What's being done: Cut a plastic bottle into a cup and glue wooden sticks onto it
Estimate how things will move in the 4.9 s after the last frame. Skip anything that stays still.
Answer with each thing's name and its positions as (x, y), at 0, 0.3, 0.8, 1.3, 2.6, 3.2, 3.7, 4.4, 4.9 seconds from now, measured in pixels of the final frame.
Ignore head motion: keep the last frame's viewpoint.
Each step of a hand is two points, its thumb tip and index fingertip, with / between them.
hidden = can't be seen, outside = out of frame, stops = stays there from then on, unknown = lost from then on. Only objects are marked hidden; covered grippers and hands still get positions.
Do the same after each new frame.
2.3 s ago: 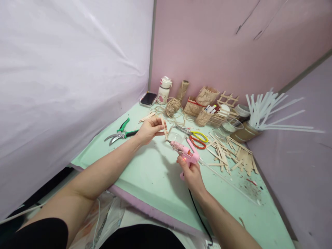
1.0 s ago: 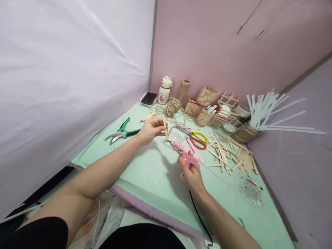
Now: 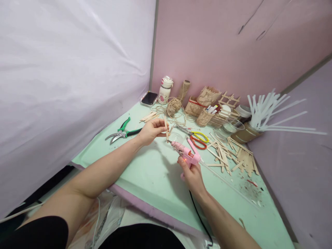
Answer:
pink hot glue gun: (187, 154) (187, 154) (187, 154) (188, 154) (187, 154) (188, 154) (188, 154) (195, 153) (195, 153)
clear plastic cup with wooden sticks: (172, 133) (173, 133) (173, 133) (173, 133) (173, 132) (173, 134) (174, 135) (174, 144) (174, 143)
left hand: (170, 129)/(168, 126) (170, 129)/(168, 127) (170, 128)/(167, 125) (170, 128)/(168, 125) (170, 128)/(168, 126) (170, 129)/(169, 127) (171, 131)/(170, 128) (175, 144)/(176, 141) (176, 145)/(177, 142)
right hand: (179, 158)/(176, 157) (179, 158)/(177, 161) (179, 157)/(176, 158) (180, 157)/(176, 155) (179, 157)/(176, 156) (180, 157)/(177, 158) (180, 158)/(177, 157) (186, 158)/(183, 155) (186, 156)/(182, 156)

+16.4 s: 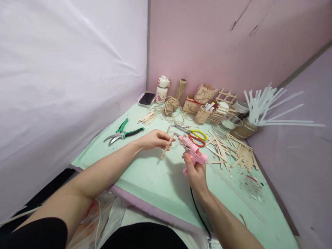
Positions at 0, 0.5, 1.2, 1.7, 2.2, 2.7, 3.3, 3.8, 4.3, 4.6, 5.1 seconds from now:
pink hot glue gun: (194, 151) (193, 150) (189, 152) (188, 152) (188, 153) (188, 153) (188, 153) (191, 152) (191, 151) (188, 152) (184, 154)
left hand: (172, 145)/(173, 143) (172, 145)/(173, 143) (169, 139)/(172, 135) (169, 139)/(172, 135) (169, 140)/(172, 136) (169, 141)/(171, 136) (169, 140)/(172, 135) (171, 144)/(173, 141) (171, 144)/(172, 141) (168, 138)/(171, 134) (167, 134)/(169, 131)
right hand: (185, 154)/(181, 153) (184, 154)/(181, 151) (180, 157)/(178, 159) (180, 157)/(178, 158) (180, 157)/(178, 161) (180, 157)/(177, 159) (179, 157)/(178, 161) (183, 155)/(180, 157) (182, 155)/(179, 156) (180, 157)/(177, 158) (177, 157)/(173, 151)

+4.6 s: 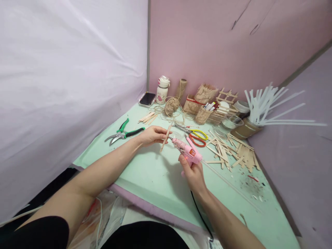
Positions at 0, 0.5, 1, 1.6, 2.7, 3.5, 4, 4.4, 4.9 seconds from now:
pink hot glue gun: (188, 151) (184, 153) (180, 155) stops
left hand: (169, 138)/(171, 134) (167, 134)/(169, 131) (165, 130)/(166, 128) (167, 133)/(167, 131) (167, 134)/(167, 132) (166, 132)/(166, 130) (164, 129)/(164, 127) (166, 131)/(166, 129) (166, 133)/(167, 131)
right hand: (180, 156)/(177, 158) (177, 157)/(173, 151) (174, 159)/(170, 151) (174, 158)/(171, 148) (175, 158)/(172, 148) (175, 158)/(170, 151) (174, 159)/(170, 151) (174, 159)/(169, 157) (174, 159)/(170, 151)

